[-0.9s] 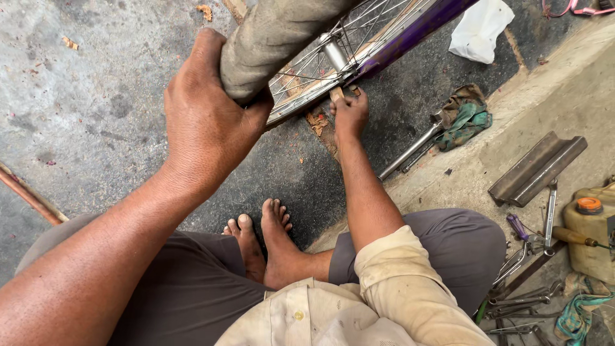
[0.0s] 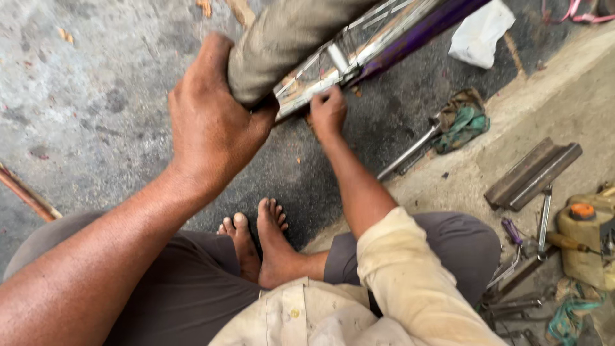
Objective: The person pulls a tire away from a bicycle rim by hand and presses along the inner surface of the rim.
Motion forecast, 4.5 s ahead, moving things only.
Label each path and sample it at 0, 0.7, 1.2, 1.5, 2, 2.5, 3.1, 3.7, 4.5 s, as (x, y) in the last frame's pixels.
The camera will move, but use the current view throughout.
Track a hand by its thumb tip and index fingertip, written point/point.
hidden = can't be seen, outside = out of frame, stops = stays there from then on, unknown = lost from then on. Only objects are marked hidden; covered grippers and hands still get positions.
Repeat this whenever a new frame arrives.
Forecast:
bicycle wheel with worn grey tire: (307, 53) (303, 52) (312, 52) (312, 52) (313, 48) (309, 41) (299, 45) (297, 47) (294, 49)
small tan piece of sandpaper: hidden (349, 92) hidden hidden hidden hidden hidden (297, 104) (297, 103)
left hand: (270, 92)/(239, 64) (262, 92)/(238, 62) (269, 98)/(245, 67) (266, 99)/(244, 68) (263, 95)/(240, 69) (252, 82)/(231, 58) (251, 86)/(229, 64) (249, 83)/(229, 59) (247, 78)/(228, 52)
right hand: (319, 95)/(324, 97) (334, 90)/(335, 92) (329, 91)/(328, 98) (330, 91)/(329, 100) (330, 90)/(327, 101) (311, 116)/(311, 114) (298, 105)/(301, 115) (297, 105)/(296, 116) (298, 102)/(294, 112)

